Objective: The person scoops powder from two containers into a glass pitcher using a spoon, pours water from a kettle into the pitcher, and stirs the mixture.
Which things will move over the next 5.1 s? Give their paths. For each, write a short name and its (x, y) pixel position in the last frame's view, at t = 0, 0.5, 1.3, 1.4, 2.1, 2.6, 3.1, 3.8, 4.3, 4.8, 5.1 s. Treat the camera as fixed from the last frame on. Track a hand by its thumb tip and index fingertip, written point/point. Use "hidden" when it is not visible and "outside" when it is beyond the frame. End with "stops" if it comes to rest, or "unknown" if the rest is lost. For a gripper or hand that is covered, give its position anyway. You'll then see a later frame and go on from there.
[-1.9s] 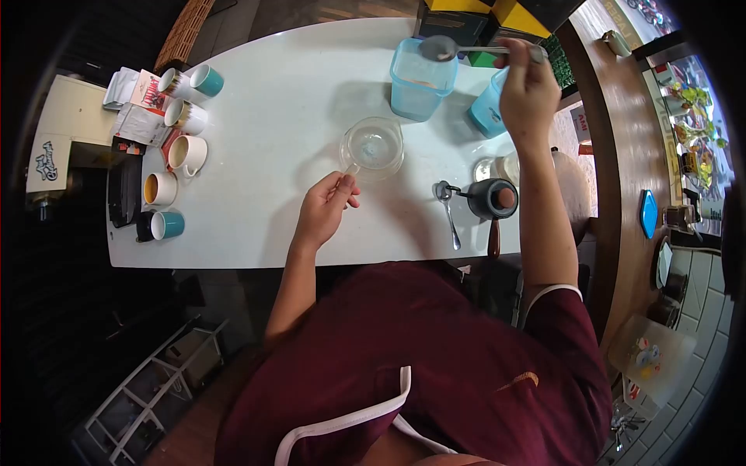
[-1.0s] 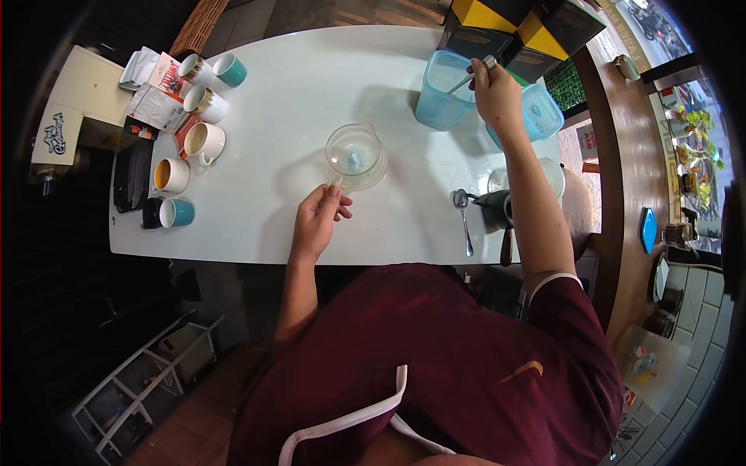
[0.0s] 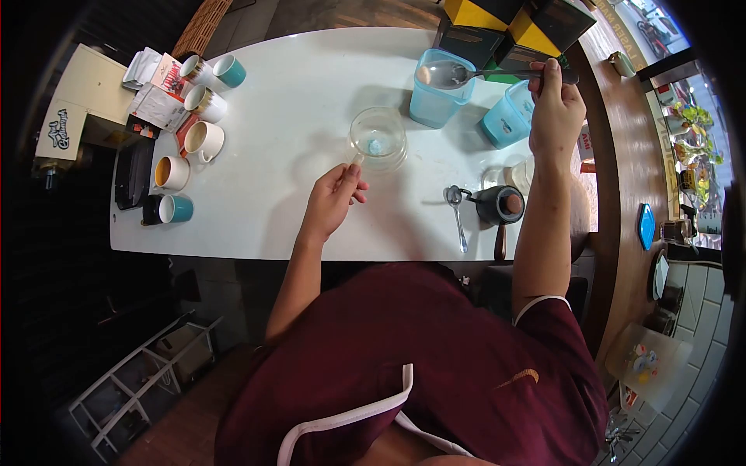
clear glass pitcher: (378, 139) (391, 144) (391, 160) (396, 161) (402, 164) (403, 164) (433, 152) (429, 149) (414, 147) (402, 158) (401, 158)
long dark-handled spoon: (495, 72) (478, 122) (577, 104) (586, 117) (534, 112) (552, 114) (604, 133) (590, 159) (580, 124) (535, 113) (538, 115)
left hand: (354, 161)/(362, 178) (369, 163)/(376, 180) (369, 186)/(373, 198) (373, 186)/(376, 198) (375, 190)/(384, 202) (376, 190)/(385, 201) (403, 168)/(405, 186) (402, 170)/(402, 187) (390, 176)/(394, 191) (384, 188)/(388, 201) (383, 187)/(388, 201)
right hand: (552, 61)/(531, 67) (536, 130)/(513, 122) (617, 139)/(602, 126) (619, 138)/(604, 129) (548, 93)/(544, 98) (581, 106)/(568, 112) (633, 139)/(615, 131) (627, 188)/(611, 172) (600, 122)/(590, 119) (548, 97)/(544, 101) (555, 99)/(547, 108)

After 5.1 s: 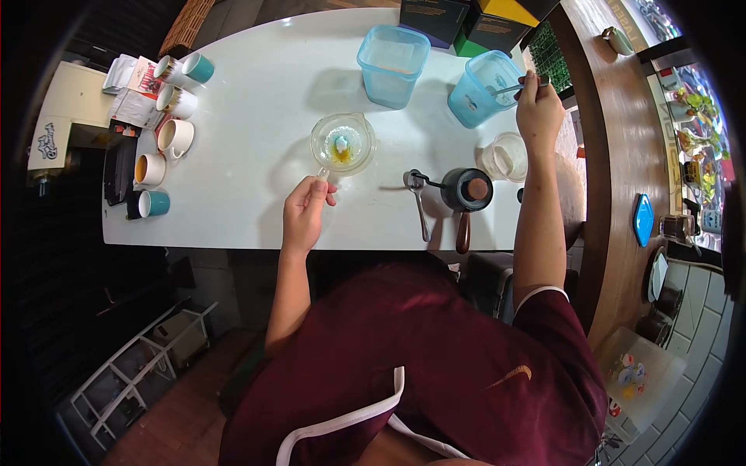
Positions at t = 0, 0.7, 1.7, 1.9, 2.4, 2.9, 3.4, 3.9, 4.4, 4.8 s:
clear glass pitcher: (343, 143) (367, 122) (350, 138) (347, 151) (359, 164) stops
long dark-handled spoon: (509, 89) (578, 94) (527, 98) (516, 97) (524, 98) hidden hidden hidden hidden hidden
black gooseneck kettle: (466, 190) (466, 190) (466, 190) (466, 190) (466, 190) (467, 190) (476, 186) (465, 159) (455, 144) (455, 142)
left hand: (321, 176)/(332, 189) (338, 144)/(344, 165) (325, 164)/(334, 183) (322, 179)/(333, 196) (331, 184)/(338, 199) (335, 176)/(335, 196) (336, 176)/(337, 194) (333, 179)/(338, 187) (329, 186)/(335, 193) (330, 185)/(337, 194)
right hand: (527, 70)/(520, 81) (622, 112)/(599, 104) (551, 90)/(543, 93) (537, 87)/(532, 92) (527, 98)/(541, 102) (479, 216)/(467, 223) (482, 215)/(464, 223) (474, 193)/(456, 205) (467, 177)/(452, 192) (466, 176)/(453, 193)

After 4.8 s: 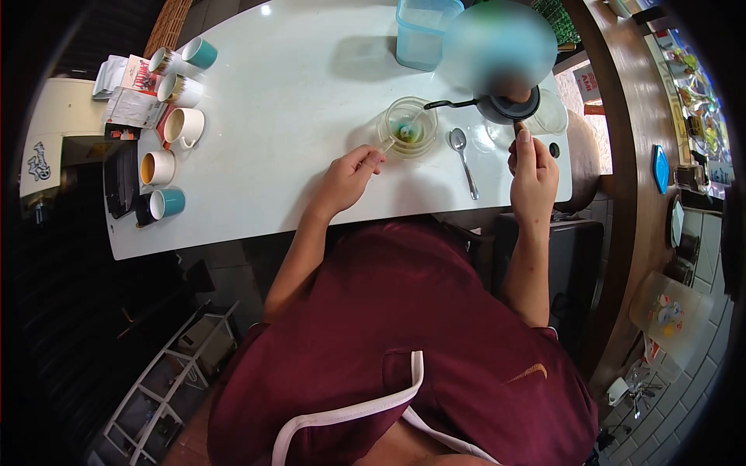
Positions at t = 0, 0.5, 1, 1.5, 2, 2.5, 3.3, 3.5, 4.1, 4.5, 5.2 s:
black gooseneck kettle: (508, 97) (505, 93) (509, 88) (508, 82) (507, 80) (499, 81) (517, 90) (517, 93) (505, 82) (515, 79) (528, 101)
right hand: (525, 129)/(510, 146) (521, 131)/(505, 143) (525, 124)/(509, 139) (526, 118)/(510, 131) (523, 118)/(507, 131) (517, 118)/(501, 134) (532, 129)/(515, 129) (534, 130)/(516, 146) (524, 120)/(506, 135) (531, 118)/(513, 131) (544, 142)/(526, 154)

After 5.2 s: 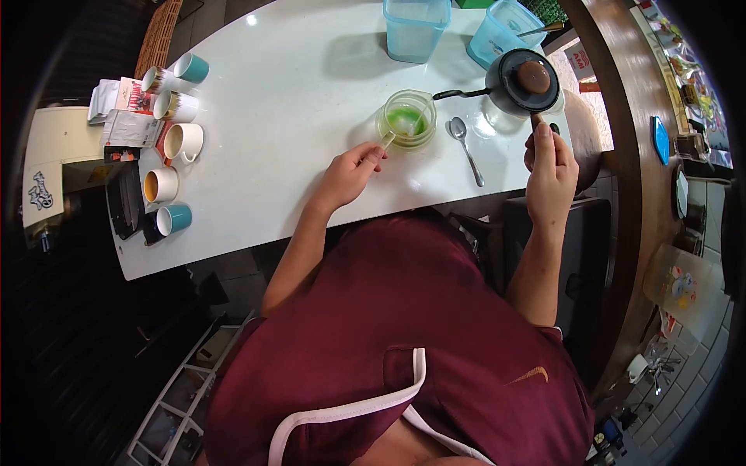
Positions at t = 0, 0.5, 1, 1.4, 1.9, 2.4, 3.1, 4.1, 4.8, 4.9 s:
black gooseneck kettle: (522, 83) (503, 73) (514, 62) (523, 73) (504, 68) (510, 53) (514, 72) (514, 134) stops
right hand: (543, 122)/(527, 136) (523, 115)/(505, 126) (532, 100)/(516, 105) (544, 112)/(528, 125) (526, 107)/(509, 122) (527, 92)/(509, 106) (534, 111)/(515, 120) (527, 160)/(511, 164) (542, 172)/(519, 170) (522, 181)/(514, 180)

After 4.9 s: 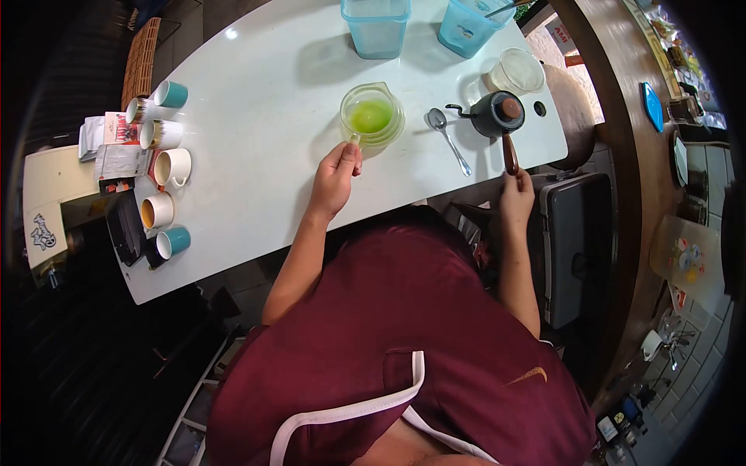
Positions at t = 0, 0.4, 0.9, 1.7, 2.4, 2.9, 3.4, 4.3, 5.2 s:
clear glass pitcher: (372, 114) (356, 118) (333, 132) (396, 134) (410, 129) (406, 137) (397, 141) stops
small metal spoon: (449, 140) (449, 141) (437, 158) (403, 133) (413, 122) (413, 133) (408, 127) (402, 125) (393, 141)
left hand: (351, 141)/(356, 163) (333, 150)/(337, 170) (312, 161)/(316, 174) (366, 159)/(372, 173) (378, 150)/(383, 169) (377, 152)/(380, 176) (368, 159)/(376, 177) stops
right hand: (512, 165)/(504, 165) (462, 164)/(472, 162) (490, 176)/(488, 164) (419, 126)/(417, 119) (426, 117)/(424, 109) (421, 123)/(419, 117) (416, 122)/(412, 116) (406, 122)/(403, 114) (402, 131)/(398, 124)

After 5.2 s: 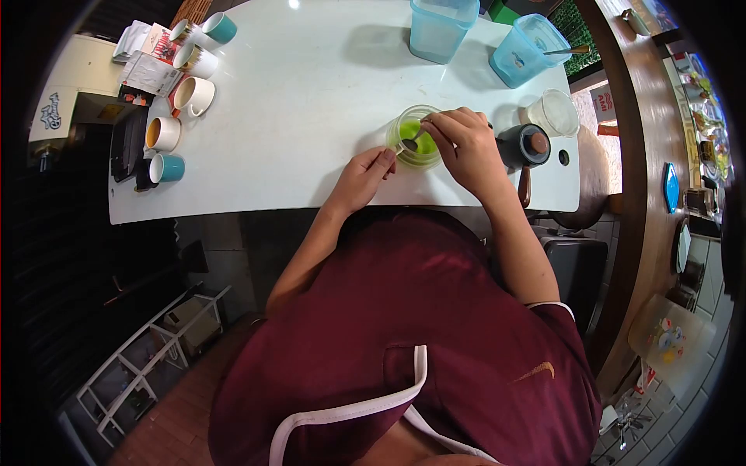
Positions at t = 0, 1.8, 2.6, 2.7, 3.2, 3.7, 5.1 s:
clear glass pitcher: (417, 136) (417, 136) (418, 134) (417, 135) (416, 135) (418, 136) (402, 107)
small metal spoon: (420, 133) (423, 131) (427, 115) (421, 121) (421, 118) (427, 119) (414, 101)
left hand: (390, 147)/(394, 168) (390, 147)/(395, 167) (389, 146)/(394, 166) (389, 146)/(393, 166) (389, 145)/(394, 167) (390, 147)/(394, 167) (366, 103)/(362, 129)
right hand: (431, 125)/(430, 118) (433, 123)/(431, 114) (437, 113)/(437, 105) (433, 117)/(433, 109) (432, 120)/(432, 111) (437, 116)/(435, 108) (570, 40)/(571, 50)

